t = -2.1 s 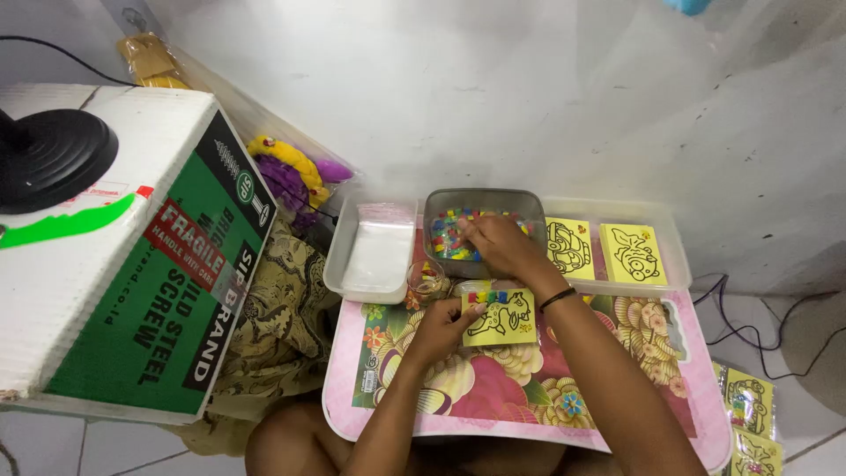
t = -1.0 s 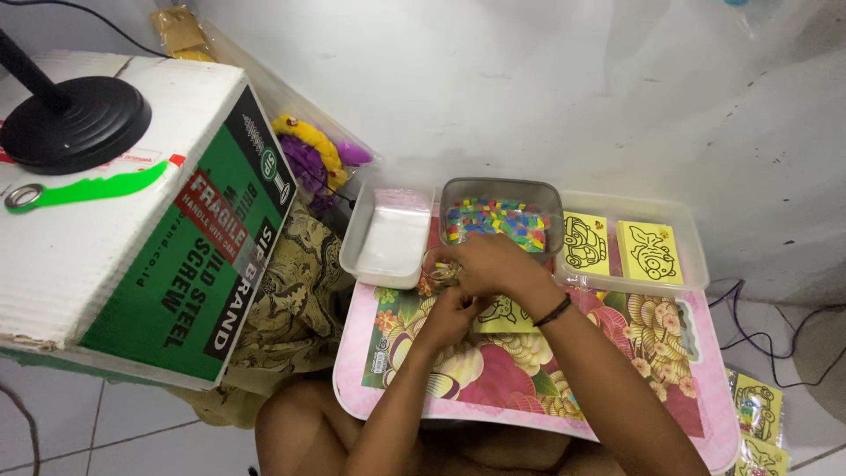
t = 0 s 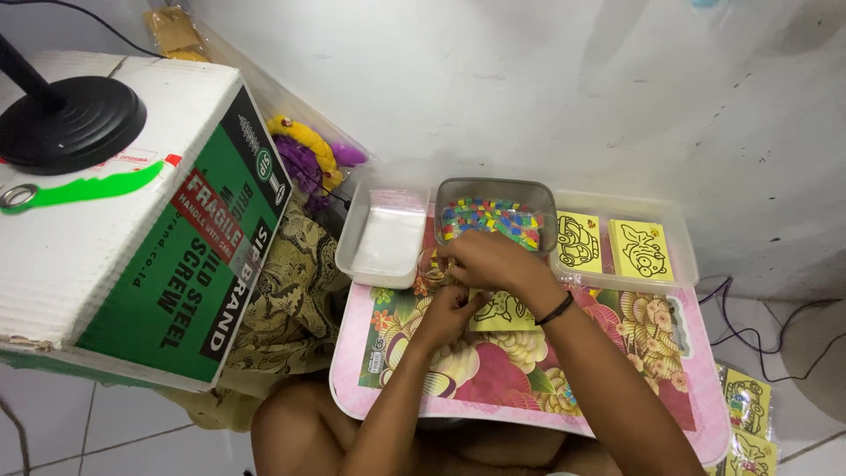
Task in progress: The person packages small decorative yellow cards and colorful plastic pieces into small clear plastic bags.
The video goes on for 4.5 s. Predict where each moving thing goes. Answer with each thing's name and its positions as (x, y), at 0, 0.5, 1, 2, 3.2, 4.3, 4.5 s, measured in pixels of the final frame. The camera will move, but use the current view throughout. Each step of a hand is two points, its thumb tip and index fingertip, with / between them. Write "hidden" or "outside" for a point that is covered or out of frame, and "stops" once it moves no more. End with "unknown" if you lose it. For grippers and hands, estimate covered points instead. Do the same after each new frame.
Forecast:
left hand: (488, 297)/(478, 313) (490, 294)/(489, 305) (490, 294)/(491, 305) stops
right hand: (455, 269)/(444, 267) (485, 267)/(488, 262) (598, 282)/(605, 284) (594, 292)/(601, 292) (604, 291)/(614, 288) (604, 294)/(611, 295) (603, 296)/(609, 293)

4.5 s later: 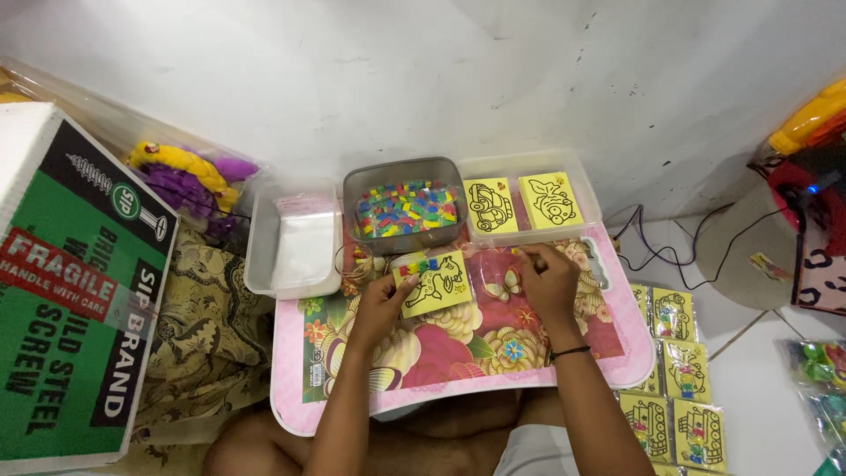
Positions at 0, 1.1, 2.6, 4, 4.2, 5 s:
clear bag with yellow deer card and colorful pieces: (434, 283) (429, 283) (449, 293) stops
left hand: (415, 278)/(422, 285) (409, 278)/(419, 278) (436, 300)/(439, 295) (430, 296)/(432, 286) stops
right hand: (519, 252)/(524, 249) (522, 257)/(526, 255) (472, 292)/(471, 287) (472, 293)/(468, 288) (469, 293)/(465, 290) (464, 303)/(463, 293)

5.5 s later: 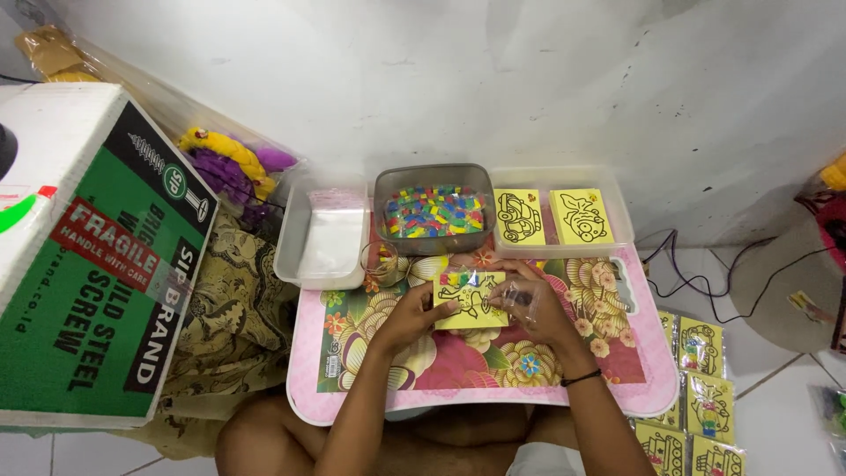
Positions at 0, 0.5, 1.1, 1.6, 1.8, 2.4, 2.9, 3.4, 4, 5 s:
clear bag with yellow deer card and colorful pieces: (471, 300) (470, 299) (469, 298) (470, 298) (470, 298) (470, 297) (470, 297) (463, 287) (462, 279) (476, 307)
right hand: (490, 307)/(494, 299) (492, 306)/(493, 296) (500, 300)/(492, 298) (496, 299)/(484, 309) (497, 300)/(484, 312) (506, 286)/(488, 277) (508, 287)/(479, 287) (532, 275)/(526, 282) (544, 275)/(520, 293) (501, 288)/(499, 292)

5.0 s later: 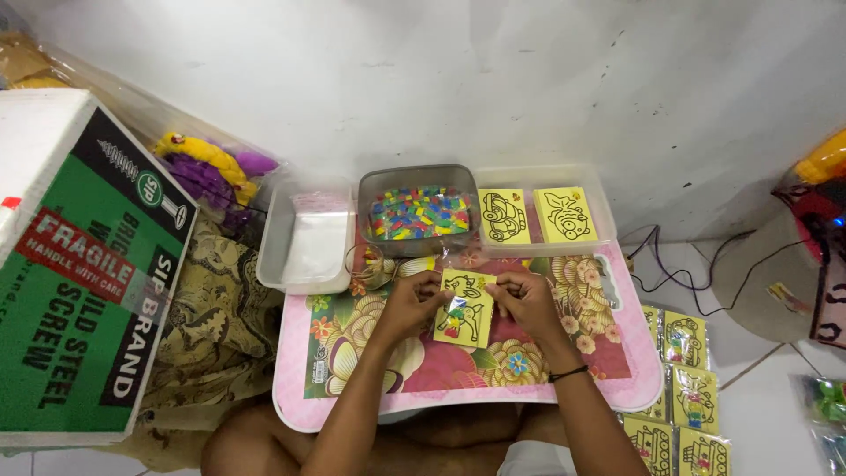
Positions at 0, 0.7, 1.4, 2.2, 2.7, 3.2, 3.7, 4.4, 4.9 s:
clear bag with yellow deer card and colorful pieces: (465, 308) (466, 305) (462, 299) (457, 292) (464, 298) (464, 298) (466, 301) (468, 304) (463, 309)
left hand: (454, 295)/(452, 289) (454, 289)/(452, 278) (472, 301)/(449, 269) (468, 294)/(443, 264) (449, 287)/(443, 267) (449, 285)/(442, 267) (438, 277)/(435, 260) (438, 276)/(437, 275) (436, 276)/(434, 276)
right hand: (489, 288)/(488, 292) (493, 284)/(491, 286) (490, 292)/(490, 284) (475, 303)/(498, 237) (486, 295)/(501, 239) (487, 289)/(500, 238) (487, 293)/(484, 255) (494, 285)/(492, 280) (495, 286)/(491, 286)

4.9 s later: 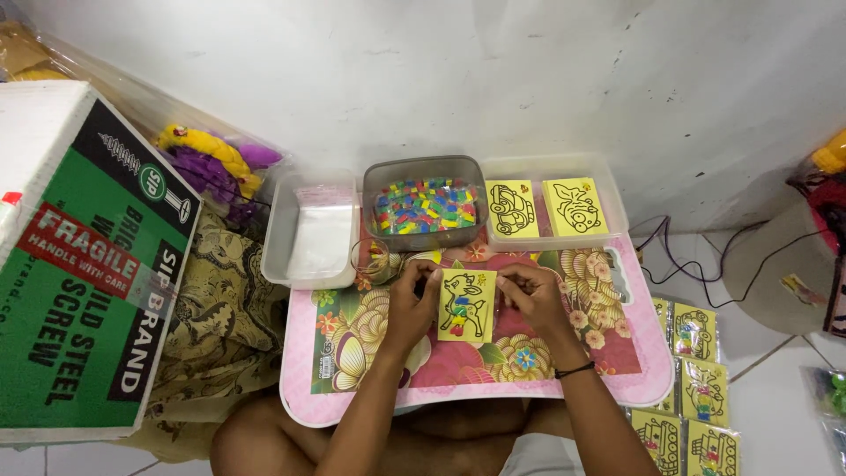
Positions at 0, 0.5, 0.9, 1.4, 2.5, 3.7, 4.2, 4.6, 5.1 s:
clear bag with yellow deer card and colorful pieces: (467, 305) (473, 305) (475, 304) (473, 295) (472, 288) (475, 287) (494, 284) (643, 304) (827, 386)
left hand: (440, 272)/(438, 272) (443, 283)/(445, 274) (445, 284)/(444, 275) (443, 276)/(443, 272) (444, 270)/(443, 276) (439, 268)/(442, 275) (443, 274)/(442, 282) (450, 277)/(448, 286) (479, 269)/(477, 275)
right hand: (499, 282)/(495, 282) (502, 278)/(498, 277) (502, 277)/(500, 275) (501, 277)/(499, 275) (492, 286)/(498, 268) (504, 273)/(503, 271) (522, 271)/(522, 270) (682, 297)/(680, 292) outside

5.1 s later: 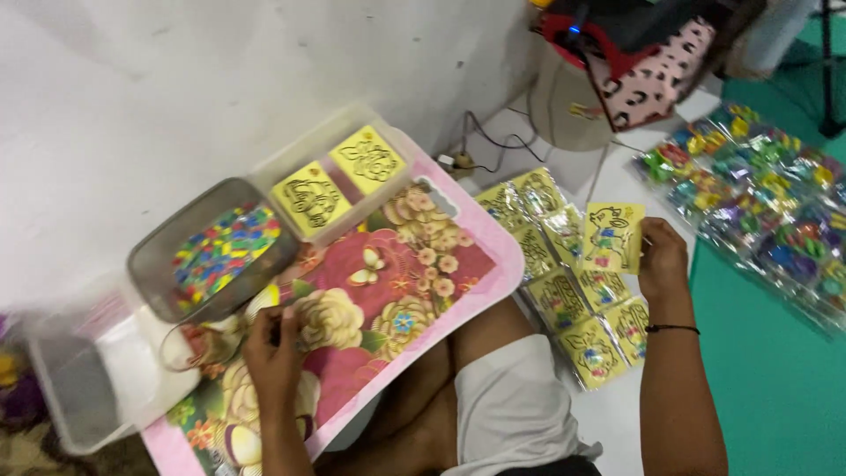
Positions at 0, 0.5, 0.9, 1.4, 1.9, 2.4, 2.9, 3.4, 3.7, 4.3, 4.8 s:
clear bag with yellow deer card and colorful pieces: (613, 238) (595, 265) (567, 269) (521, 280) (520, 281) (520, 282) (520, 286) (520, 286) (520, 286) (520, 286) hidden
left hand: (288, 311)/(295, 315) (275, 324)/(276, 327) (281, 326)/(283, 328) (275, 335)/(276, 336) (274, 337)/(276, 337) (276, 333)/(278, 333) (274, 333)/(275, 333) (280, 327)/(282, 328) (289, 324)/(293, 329) (267, 332)/(285, 339) (284, 344)/(283, 340)
right hand: (648, 224)/(641, 226) (614, 244)/(616, 241) (589, 249)/(591, 247) (537, 262)/(542, 253) (504, 284)/(510, 263) (506, 286)/(508, 270) (547, 275)/(543, 254) (544, 274)/(545, 252) (530, 238)/(532, 215) (299, 333)/(306, 325) (294, 315)/(311, 314)

